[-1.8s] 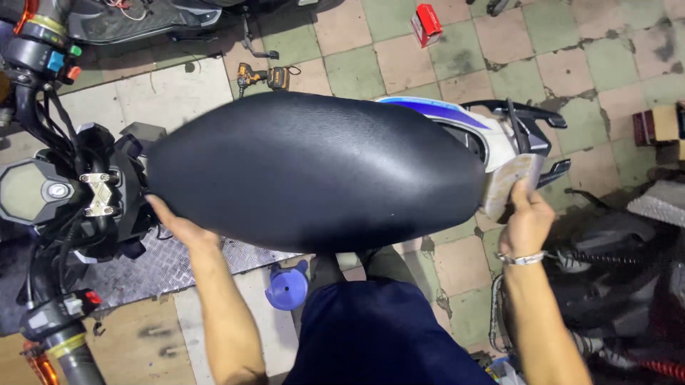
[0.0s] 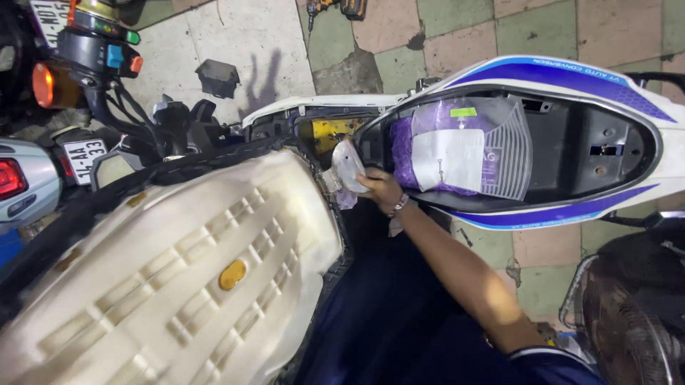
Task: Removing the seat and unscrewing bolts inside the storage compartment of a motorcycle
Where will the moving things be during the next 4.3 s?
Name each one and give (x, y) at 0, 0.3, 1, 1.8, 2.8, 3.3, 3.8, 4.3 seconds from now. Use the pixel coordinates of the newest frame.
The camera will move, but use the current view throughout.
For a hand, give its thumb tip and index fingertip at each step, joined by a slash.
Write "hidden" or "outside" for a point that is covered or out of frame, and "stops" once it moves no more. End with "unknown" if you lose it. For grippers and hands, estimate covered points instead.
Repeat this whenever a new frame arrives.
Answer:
black motorcycle seat with white underside and metal hinge: (177, 280) (200, 241) (208, 220) (192, 202) (187, 192) (197, 190) (198, 192) (208, 193)
small metal bolt: (440, 173) (440, 173) (440, 173) (440, 173) (440, 173) (440, 173) (444, 162) (438, 151)
right hand: (353, 174)/(357, 172) (382, 170)/(399, 181) (375, 167)/(389, 167) (376, 166)/(389, 163) (380, 165)/(390, 155) (411, 173)/(411, 167) (447, 175)/(444, 164) (419, 156)/(423, 149)

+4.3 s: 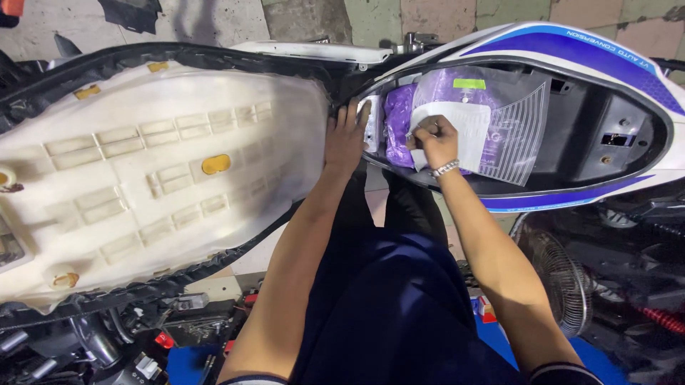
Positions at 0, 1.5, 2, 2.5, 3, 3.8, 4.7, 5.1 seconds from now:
black motorcycle seat with white underside and metal hinge: (150, 182) (161, 186) (139, 188) (120, 180) (122, 177) (116, 176) (113, 174) (128, 171)
small metal bolt: (430, 127) (377, 112) hidden hidden hidden hidden hidden hidden
left hand: (365, 146)/(369, 102) (368, 146)/(366, 103) (363, 145)/(362, 104) (362, 124)/(359, 114) (361, 122)/(360, 119) (355, 117)/(351, 111) (349, 120)/(345, 119) (352, 124)/(343, 122)
right hand: (410, 133)/(415, 124) (374, 117)/(379, 117) (372, 126)/(382, 123) (367, 134)/(372, 126) stops

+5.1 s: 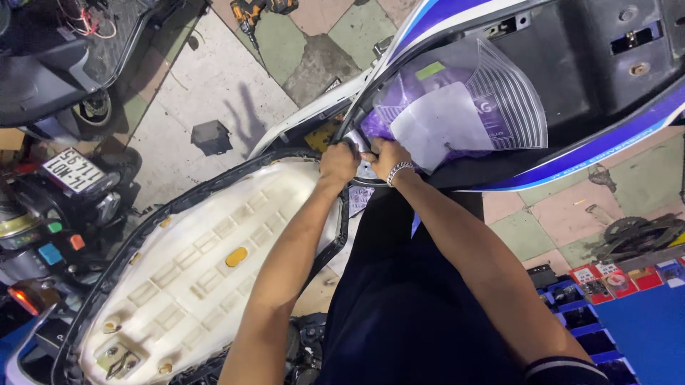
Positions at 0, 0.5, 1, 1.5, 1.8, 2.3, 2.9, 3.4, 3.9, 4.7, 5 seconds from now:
small metal bolt: (447, 148) (447, 148) (449, 140) (351, 177) (360, 171) (364, 165) hidden hidden hidden hidden hidden
left hand: (355, 153)/(349, 155) (418, 134)/(410, 138) (448, 148)/(447, 127) (359, 173)/(352, 177) (365, 173)/(364, 167) (369, 170)/(367, 168) (372, 173)/(375, 166) (368, 167)/(367, 166) (363, 165)/(365, 157) (357, 163)/(360, 165) (366, 171)/(367, 162)

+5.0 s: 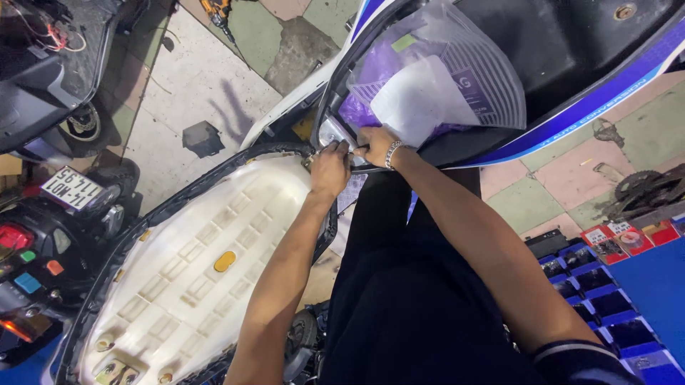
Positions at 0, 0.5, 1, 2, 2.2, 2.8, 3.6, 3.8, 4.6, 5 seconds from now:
left hand: (349, 157)/(348, 146) (349, 161)/(349, 158) (348, 162)/(352, 155) (353, 155)/(350, 145) (336, 138)/(325, 141) (331, 138)/(332, 125) (329, 142)/(330, 134) (339, 143)/(341, 138) (325, 144)/(324, 135) (332, 155)/(325, 135)
right hand: (352, 149)/(360, 143) (364, 166)/(365, 146) (371, 161)/(367, 146) (362, 156)/(363, 144) (357, 161)/(357, 129) (353, 160)/(343, 133) (344, 136)/(350, 128) stops

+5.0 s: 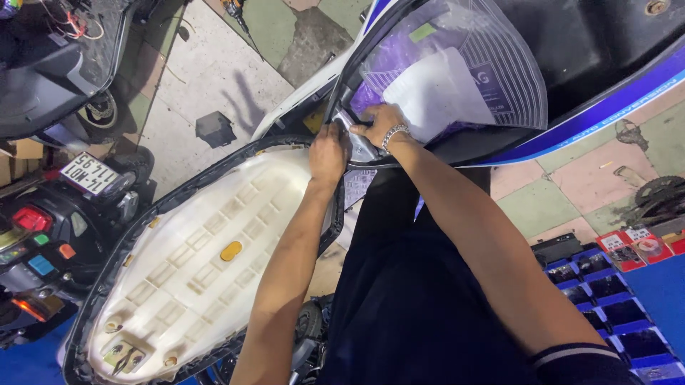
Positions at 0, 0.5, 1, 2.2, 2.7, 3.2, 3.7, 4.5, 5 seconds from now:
left hand: (342, 148)/(336, 127) (343, 136)/(346, 128) (349, 131)/(341, 135) (346, 141)/(342, 149) (353, 137)/(345, 147) (356, 149)/(351, 156) (357, 139)/(359, 143) (452, 308)/(455, 301) (467, 343)/(467, 335)
right hand: (354, 128)/(363, 119) (357, 130)/(365, 120) (358, 130)/(366, 121) (357, 132)/(370, 124) (355, 134)/(368, 125) (356, 130)/(368, 118) (359, 126)/(366, 115) (450, 329)/(444, 303) (459, 371)/(452, 348)

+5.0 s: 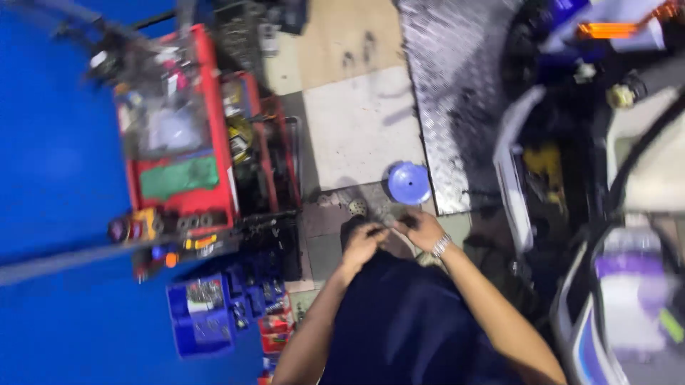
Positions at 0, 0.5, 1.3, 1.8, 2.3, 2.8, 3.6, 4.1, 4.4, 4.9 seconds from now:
left hand: (387, 229)/(385, 228) (371, 166)/(367, 168) (469, 249)/(465, 246) outside outside outside outside outside outside outside
right hand: (390, 222)/(399, 219) (401, 210)/(408, 210) (482, 257)/(484, 255) outside outside outside (604, 322)/(596, 322) outside outside outside

